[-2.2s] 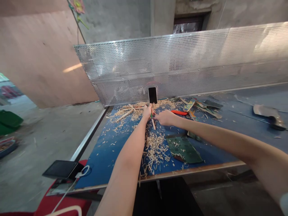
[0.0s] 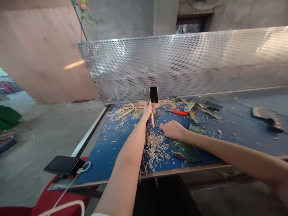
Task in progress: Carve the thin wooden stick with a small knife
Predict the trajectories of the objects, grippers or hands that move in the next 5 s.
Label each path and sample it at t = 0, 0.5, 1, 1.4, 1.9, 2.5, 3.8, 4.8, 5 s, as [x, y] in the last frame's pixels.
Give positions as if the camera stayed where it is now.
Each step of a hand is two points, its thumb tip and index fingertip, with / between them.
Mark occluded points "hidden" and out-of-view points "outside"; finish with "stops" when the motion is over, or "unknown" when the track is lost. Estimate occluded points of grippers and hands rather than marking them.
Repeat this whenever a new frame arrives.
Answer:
left hand: [151, 99]/[152, 105] [151, 99]/[152, 105] [151, 100]/[151, 105] [151, 99]/[152, 104] [153, 99]/[152, 103] [152, 99]/[151, 103] [153, 100]/[152, 103] [156, 106]/[152, 105] [156, 107]/[153, 104]

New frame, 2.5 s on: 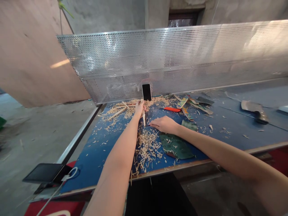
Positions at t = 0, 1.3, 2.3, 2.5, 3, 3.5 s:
left hand: [145, 98]/[143, 101] [145, 98]/[144, 101] [148, 104]/[145, 103] [148, 105]/[145, 102] [149, 104]/[145, 101] [148, 102]/[145, 102]

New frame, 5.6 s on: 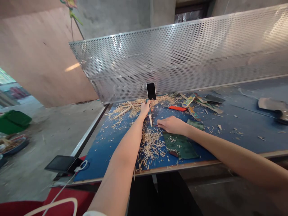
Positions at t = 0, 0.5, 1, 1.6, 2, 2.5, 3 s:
left hand: [150, 98]/[151, 102] [155, 106]/[153, 104] stops

